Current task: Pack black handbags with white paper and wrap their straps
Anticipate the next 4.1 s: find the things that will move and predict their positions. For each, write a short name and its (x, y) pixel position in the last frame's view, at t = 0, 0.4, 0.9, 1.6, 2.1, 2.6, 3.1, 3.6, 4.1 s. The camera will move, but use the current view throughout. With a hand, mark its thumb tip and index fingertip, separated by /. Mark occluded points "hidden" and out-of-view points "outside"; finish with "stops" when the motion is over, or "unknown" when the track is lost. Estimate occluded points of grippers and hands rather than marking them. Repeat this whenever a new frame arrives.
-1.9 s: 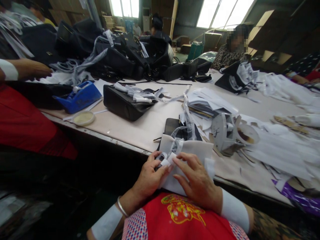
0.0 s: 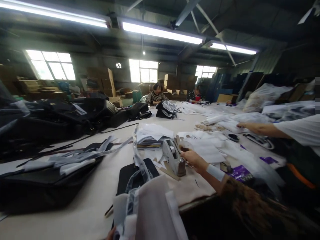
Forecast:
wrapped handbag strap with white foam band: hidden hidden (127, 237) (124, 239) (127, 238) (124, 238) (121, 239) outside outside
small piece of clear tape: hidden (181, 157) (182, 175) outside outside hidden hidden hidden hidden
right hand: (182, 150)/(181, 156) (184, 160)/(184, 161) (182, 174)/(185, 178) outside outside outside outside outside outside

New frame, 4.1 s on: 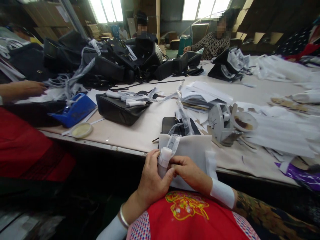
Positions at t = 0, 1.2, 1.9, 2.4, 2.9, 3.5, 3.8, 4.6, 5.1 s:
wrapped handbag strap with white foam band: (165, 158) (173, 159) stops
long black strap in translucent white wrap: (182, 110) (182, 110) (182, 112) (186, 104) (193, 119) (136, 82) (170, 124) (186, 134) (179, 128)
left hand: (169, 168)/(162, 153) (173, 161)/(175, 144) (188, 115)/(185, 115) (198, 105)/(193, 108) (202, 120)/(212, 121) (148, 43)/(156, 34) (173, 101)/(180, 87) unknown
right hand: (173, 172)/(165, 171) (225, 165)/(219, 163) (212, 172)/(206, 174) (230, 152)/(220, 150) (210, 137)/(207, 139) (220, 83)/(215, 89) (208, 103)/(196, 109) (201, 150)/(196, 156) unknown

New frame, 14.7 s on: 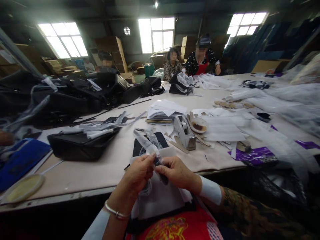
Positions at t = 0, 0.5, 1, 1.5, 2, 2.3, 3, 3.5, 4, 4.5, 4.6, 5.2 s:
long black strap in translucent white wrap: (153, 153) (149, 157) (148, 159) (149, 165) (148, 166) (146, 168) (144, 169) (146, 169) (147, 170) (153, 163) (154, 165) (151, 168)
left hand: (157, 154)/(154, 162) (158, 164)/(160, 164) (156, 170)/(155, 175) (160, 178)/(156, 183) (161, 181)/(163, 179) (150, 177)/(148, 182) (157, 183)/(158, 182) (153, 176)/(152, 182) (154, 184)/(154, 188) (156, 183)/(156, 185) (157, 185)/(158, 185) (153, 181)/(152, 187)
right hand: (156, 168)/(162, 176) (160, 158)/(161, 167) (159, 170)/(160, 172) (161, 173)/(161, 179) (154, 176)/(158, 180) (155, 182)/(159, 188) (150, 181)/(154, 185) (153, 185)/(160, 188) (151, 182)/(162, 185) (151, 184)/(159, 189) (151, 179)/(159, 184) (154, 189)/(157, 194)

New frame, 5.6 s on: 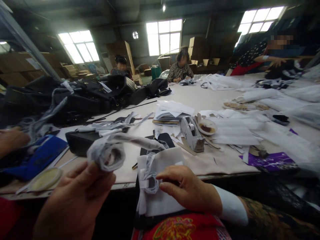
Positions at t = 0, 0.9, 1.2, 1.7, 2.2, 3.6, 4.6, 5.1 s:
long black strap in translucent white wrap: (107, 155) (147, 138) (147, 145) (158, 153) (160, 153) (162, 160) (164, 162) (165, 162)
left hand: (108, 161)/(101, 168) (140, 143)/(141, 150) (147, 151)/(149, 155) (165, 170)/(167, 173) (159, 163)/(160, 168) (172, 180)/(165, 182) (168, 171)/(167, 178) (165, 161)/(170, 167)
right hand: (160, 188)/(155, 182) (154, 121)/(149, 121) (162, 137)/(156, 128) (160, 161)/(168, 165) (165, 170)/(166, 177) (159, 170)/(165, 176) (164, 160)/(171, 163) (170, 169)/(170, 170)

